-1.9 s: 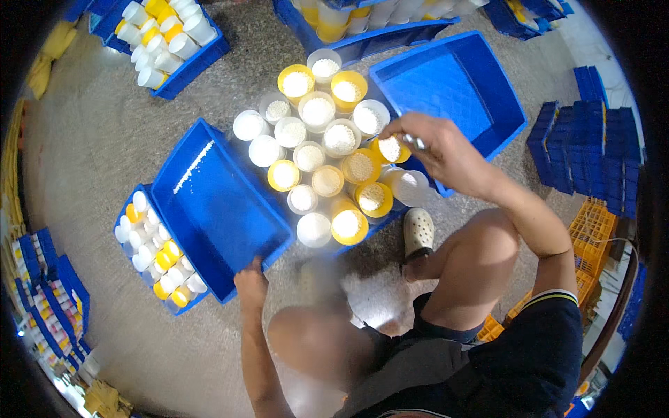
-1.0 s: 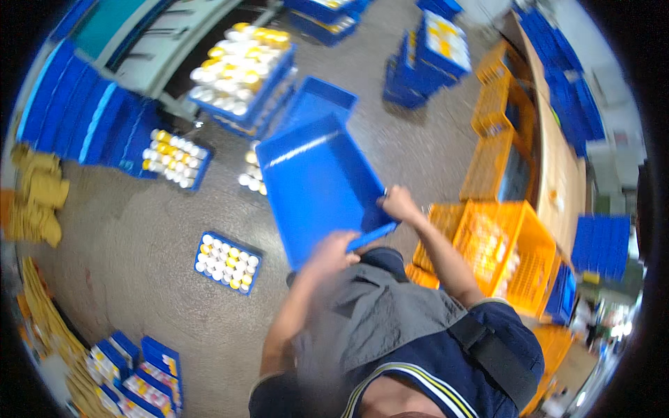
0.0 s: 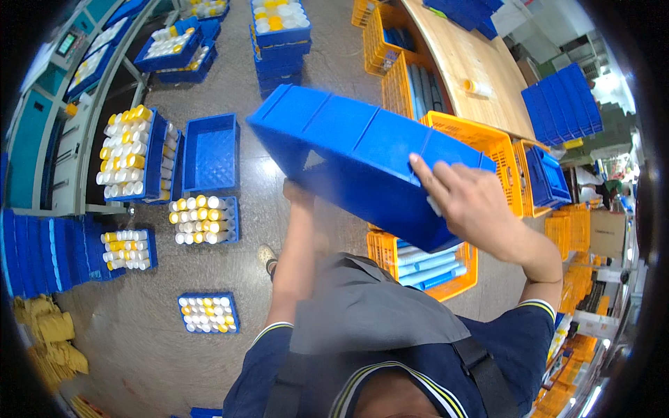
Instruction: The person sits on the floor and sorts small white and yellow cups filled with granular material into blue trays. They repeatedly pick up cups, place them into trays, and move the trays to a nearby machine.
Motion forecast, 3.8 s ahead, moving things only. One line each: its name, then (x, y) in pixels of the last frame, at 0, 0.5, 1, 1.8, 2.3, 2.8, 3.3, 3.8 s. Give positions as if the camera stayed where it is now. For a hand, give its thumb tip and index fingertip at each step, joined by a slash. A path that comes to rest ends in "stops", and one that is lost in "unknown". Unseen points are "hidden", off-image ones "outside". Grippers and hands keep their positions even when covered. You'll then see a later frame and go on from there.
blue plastic tray: (366, 162) (349, 140) (383, 69) (474, 45) stops
handful of white granules: (313, 160) (294, 105) (278, 60) (220, 79) (159, 77) (186, 68) (242, 9) outside
small metal scoop: (434, 205) (446, 140) (451, 98) hidden hidden hidden hidden hidden
left hand: (288, 171)/(296, 160) (258, 128)/(260, 117) (253, 83)/(255, 79) (210, 131)/(215, 124) (164, 123)/(166, 123) (180, 107)/(180, 110) (212, 43)/(209, 45) (254, 40)/(257, 41)
right hand: (442, 192)/(419, 160) (435, 205)/(414, 190) (456, 104)/(439, 66) (394, 28)/(401, 38) (241, 7)/(240, 15) (278, 19)/(283, 23) (460, 94)/(459, 105) (470, 74)/(470, 78)

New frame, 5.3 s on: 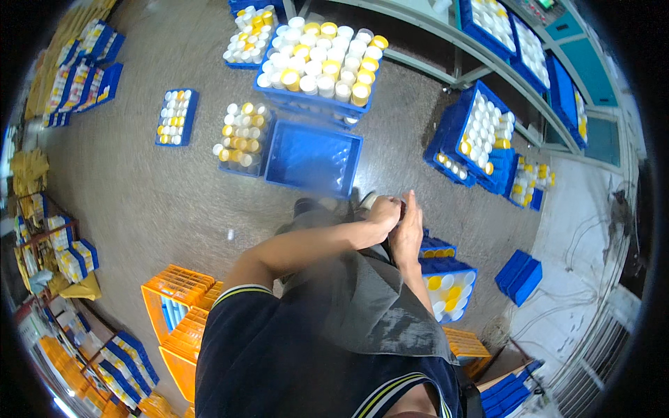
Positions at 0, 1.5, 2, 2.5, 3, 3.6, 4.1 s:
left hand: (398, 198)/(402, 207) (429, 2)/(425, 3) outside/(443, 4) unknown
right hand: (397, 217)/(413, 191) outside outside (517, 23)/(523, 23) (538, 3)/(545, 3) (473, 120)/(471, 124) (398, 147)/(392, 150)

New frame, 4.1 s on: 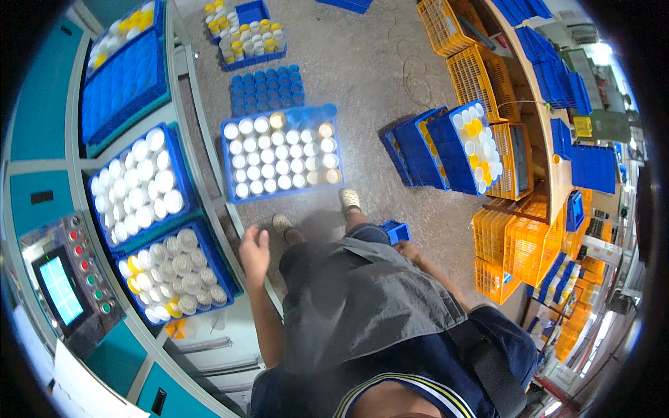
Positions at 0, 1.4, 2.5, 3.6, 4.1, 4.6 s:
bunch of mostly white cups of gray granules: (110, 44) (110, 44) (110, 44) (106, 54) outside outside
left hand: (264, 232)/(255, 226) (303, 18)/(296, 26) (187, 32)/(185, 40) (104, 58)/(100, 63) outside outside
right hand: (395, 250)/(394, 248) (375, 13)/(375, 17) outside (116, 39)/(100, 52) outside outside

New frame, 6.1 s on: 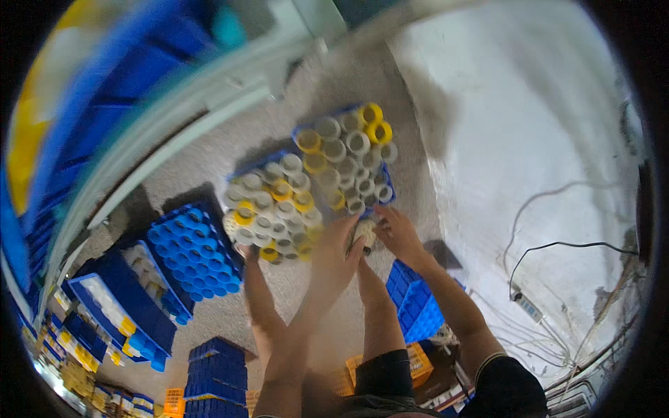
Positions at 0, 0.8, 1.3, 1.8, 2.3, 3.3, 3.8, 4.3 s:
bunch of yellow and white cups of gray granules: hidden (102, 59) hidden (376, 241) (359, 196) (357, 189) stops
left hand: (357, 237)/(350, 215) (74, 78)/(70, 31) unknown
right hand: (376, 226)/(374, 202) (126, 30)/outside unknown

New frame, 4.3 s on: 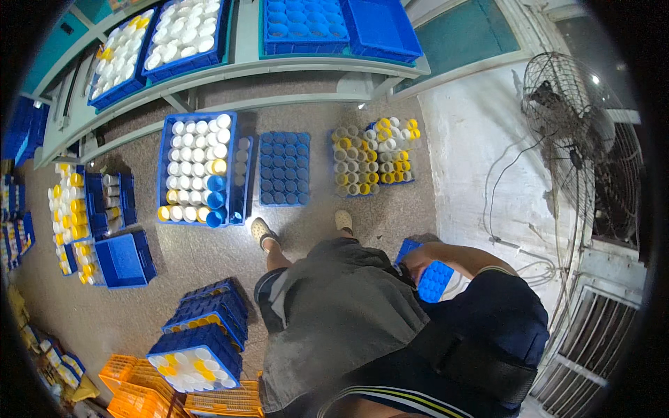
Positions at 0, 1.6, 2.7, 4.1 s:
left hand: (263, 321)/(262, 320) (168, 288)/(166, 283) unknown

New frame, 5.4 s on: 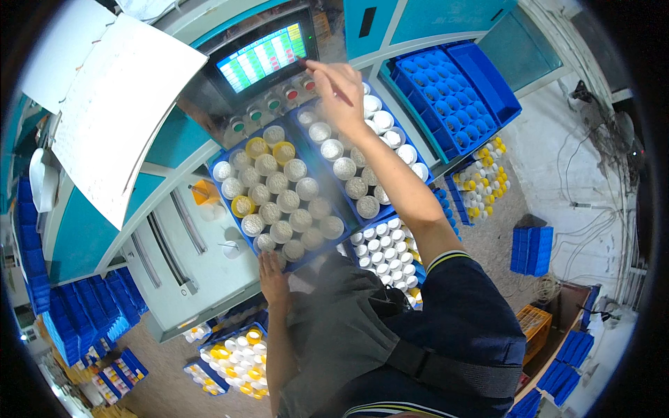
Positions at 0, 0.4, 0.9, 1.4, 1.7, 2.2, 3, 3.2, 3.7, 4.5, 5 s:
red pen: (328, 84) (336, 62) hidden hidden hidden hidden hidden hidden hidden hidden hidden
bunch of white cups of white granules: (293, 225) (293, 225) (293, 225) (293, 225) (293, 225) (293, 225) (293, 225) (293, 225) (293, 225) (296, 224) (319, 262)
left hand: (287, 274)/(272, 250) (288, 274)/(272, 251) (289, 270)/(274, 248) (290, 263)/(274, 241) (291, 240)/(276, 214) (285, 245)/(277, 222) (282, 248)/(274, 220) (282, 248)/(275, 221) (285, 251)/(278, 224) (290, 236)/(281, 216) (316, 280)/(306, 256)
right hand: (314, 77)/(309, 67) (333, 57)/(332, 50) unknown

